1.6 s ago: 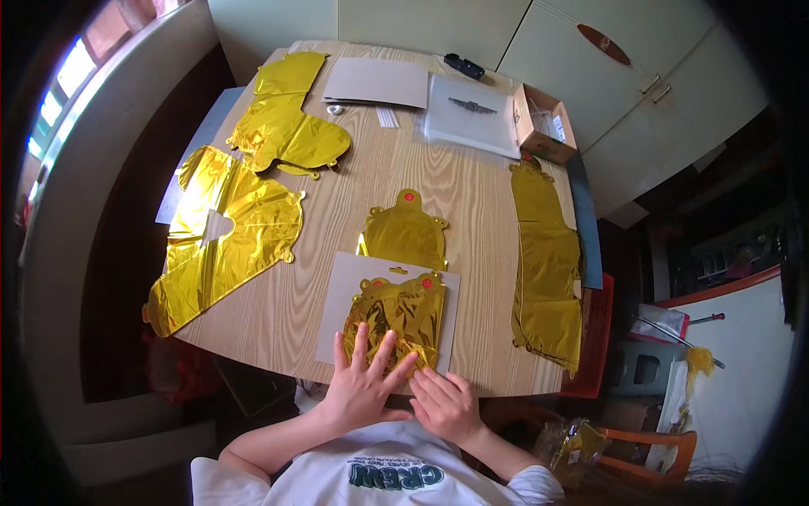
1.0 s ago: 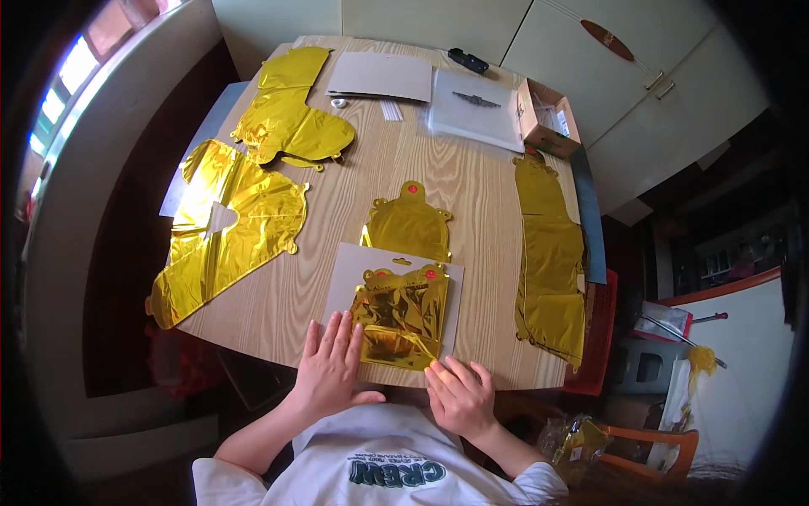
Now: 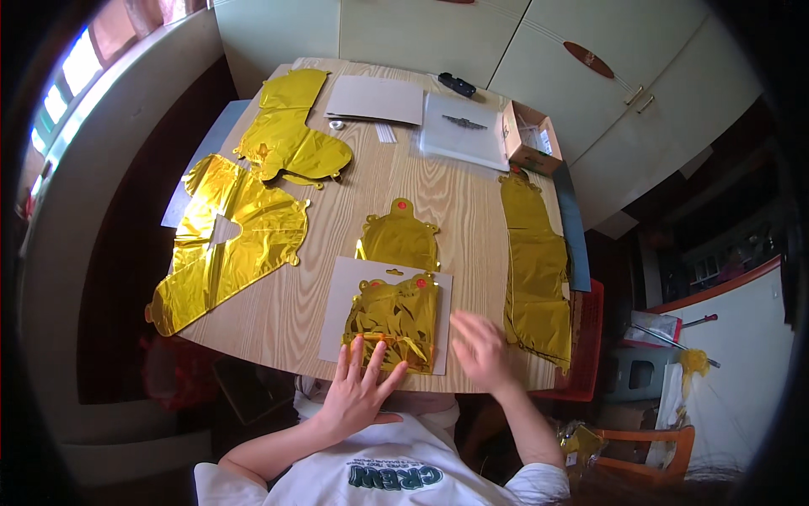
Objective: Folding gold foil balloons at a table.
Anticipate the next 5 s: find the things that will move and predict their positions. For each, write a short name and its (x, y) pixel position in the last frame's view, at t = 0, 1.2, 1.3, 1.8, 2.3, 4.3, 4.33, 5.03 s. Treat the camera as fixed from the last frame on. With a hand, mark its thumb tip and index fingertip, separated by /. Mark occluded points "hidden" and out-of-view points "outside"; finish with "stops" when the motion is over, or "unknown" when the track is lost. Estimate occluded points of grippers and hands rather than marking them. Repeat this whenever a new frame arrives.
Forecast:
gold foil balloon bundle: (394, 301) (394, 290) (394, 290) (395, 283) (393, 292) (393, 271) stops
FALL printed card with gray back: (386, 316) (518, 202) (489, 264) (394, 357) (473, 315) (390, 337) stops
left hand: (400, 419)/(404, 365) (400, 418)/(400, 365) (401, 416)/(400, 363) (397, 421)/(395, 386) (404, 415)/(401, 362) (416, 384)/(420, 334) (416, 383)/(420, 333) (416, 374)/(419, 323)
right hand: (455, 342)/(452, 319) (565, 273)/(566, 263) (549, 313)/(547, 303) (448, 412)/(442, 406) (525, 360)/(526, 345) (427, 294)/(429, 253) (427, 293)/(430, 251) (426, 286)/(431, 240)

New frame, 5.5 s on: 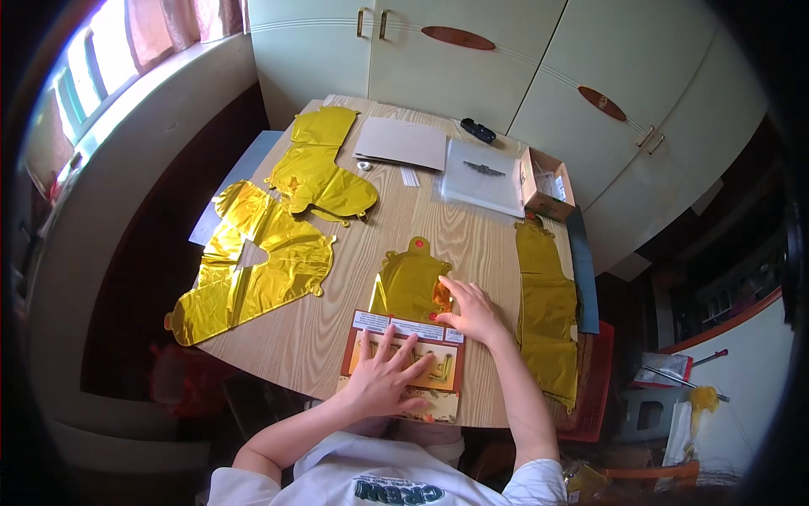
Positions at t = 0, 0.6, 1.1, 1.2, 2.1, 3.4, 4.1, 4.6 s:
gold foil balloon bundle: (408, 305) (408, 302) (410, 298) (412, 296) (413, 293) (404, 354) (405, 360) (403, 362)
right hand: (438, 318)/(443, 277) (431, 284)/(447, 259) (430, 289)/(451, 261) (429, 282)/(449, 258) (428, 300)/(429, 289) (433, 345)/(427, 338) (429, 349)/(425, 340) (432, 376)/(425, 353)

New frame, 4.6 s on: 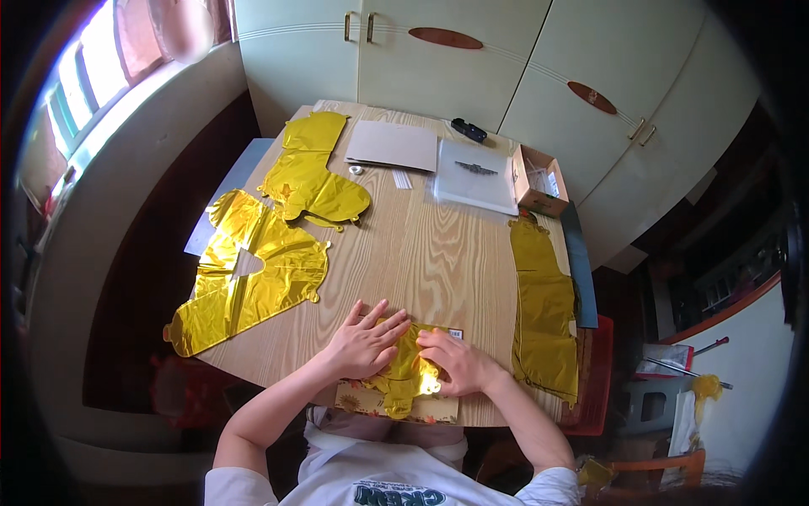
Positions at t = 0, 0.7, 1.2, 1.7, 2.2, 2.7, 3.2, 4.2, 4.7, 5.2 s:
left hand: (392, 350)/(405, 320) (387, 351)/(398, 318) (375, 352)/(369, 308) (420, 349)/(438, 315) (421, 353)/(441, 328) unknown
right hand: (431, 377)/(424, 354) (405, 360)/(422, 325) (413, 371)/(439, 328) (412, 371)/(439, 327) (401, 402)/(416, 358) (413, 369)/(417, 359) (410, 369)/(411, 362) (404, 354)/(405, 352) (401, 395)/(408, 380) (387, 424)/(393, 381)

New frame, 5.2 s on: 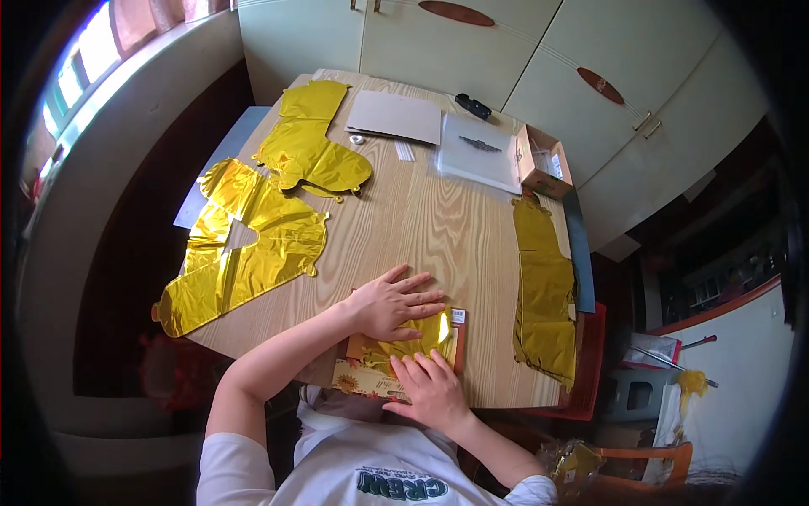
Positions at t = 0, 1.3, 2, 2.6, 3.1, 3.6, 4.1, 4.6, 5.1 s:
left hand: (417, 335)/(445, 304) (412, 357)/(440, 348) (407, 368)/(437, 361) (387, 414)/(409, 358) (383, 420)/(389, 364) (440, 344)/(422, 290) (400, 341)/(375, 284) (416, 345)/(421, 304) (416, 352)/(420, 307)
right hand: (386, 406)/(394, 361) (379, 403)/(379, 373) (435, 328)/(434, 304) (418, 347)/(434, 306) (412, 358)/(435, 306) stops

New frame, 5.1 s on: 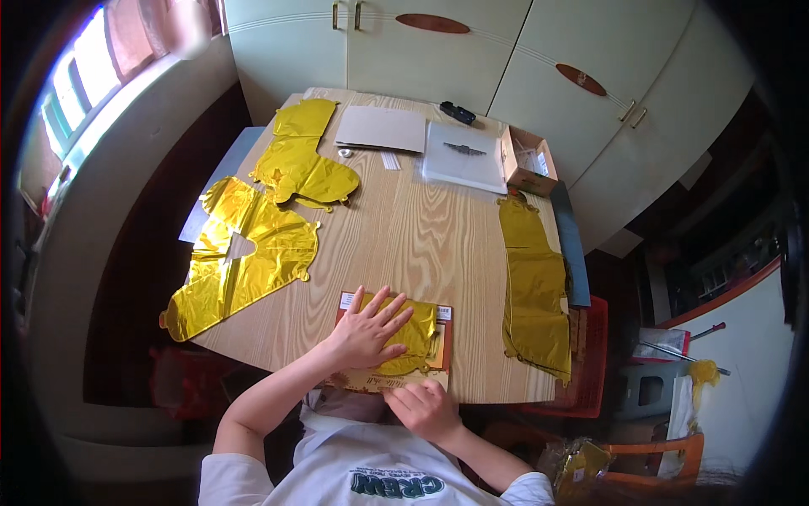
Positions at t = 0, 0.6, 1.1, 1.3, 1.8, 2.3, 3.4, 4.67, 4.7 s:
gold foil balloon bundle: (397, 334) (395, 336) (394, 338) (394, 339) (388, 347) (368, 367) (395, 352) stops
FALL printed card with gray back: (393, 344) (394, 347) (458, 427) (515, 408) (571, 337) (484, 321) (402, 347) (399, 341) (398, 342)
right hand: (392, 405)/(391, 393) (388, 398)/(395, 398) (490, 450)/(492, 451) (556, 429)/(563, 431) (598, 390)/(601, 390) (528, 323)/(534, 308) (408, 370)/(417, 320) (411, 388)/(417, 315) (412, 389)/(417, 315)

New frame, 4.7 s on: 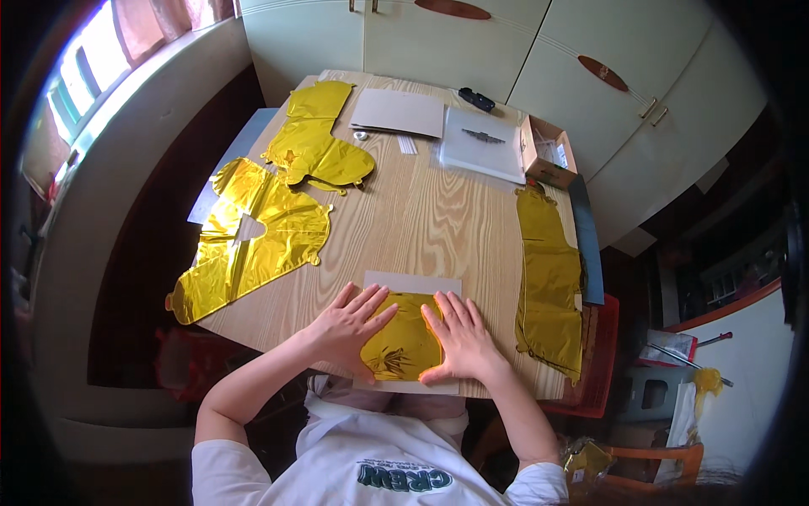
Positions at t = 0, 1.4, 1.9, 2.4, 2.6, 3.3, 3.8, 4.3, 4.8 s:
gold foil balloon bundle: (403, 336) (377, 367) (376, 367) (380, 365) (376, 365) (379, 375) (371, 352) stops
FALL printed card with gray back: (408, 331) (386, 357) (384, 355) (389, 355) (386, 355) (388, 365) (381, 343) (383, 343) (376, 342)
clear plastic bag with warning text: (480, 144) (480, 144) (482, 142) (477, 140) (450, 209) (447, 254) (451, 278) (443, 289) (425, 293)
left hand: (371, 382)/(395, 305) (350, 392)/(359, 391) (357, 397)/(363, 396) (363, 389)/(371, 382) (358, 392)/(367, 386) (361, 398)/(370, 392) (356, 377)/(366, 373) (369, 378)/(379, 374) (373, 381)/(384, 377)
right hand: (420, 380)/(428, 305) (471, 163)/(482, 145) (475, 163)/(478, 158) (460, 177)/(464, 180) (439, 250)/(449, 243) (429, 300)/(436, 294) (419, 305)/(421, 302) (406, 314)/(413, 311) (396, 319)/(399, 322)

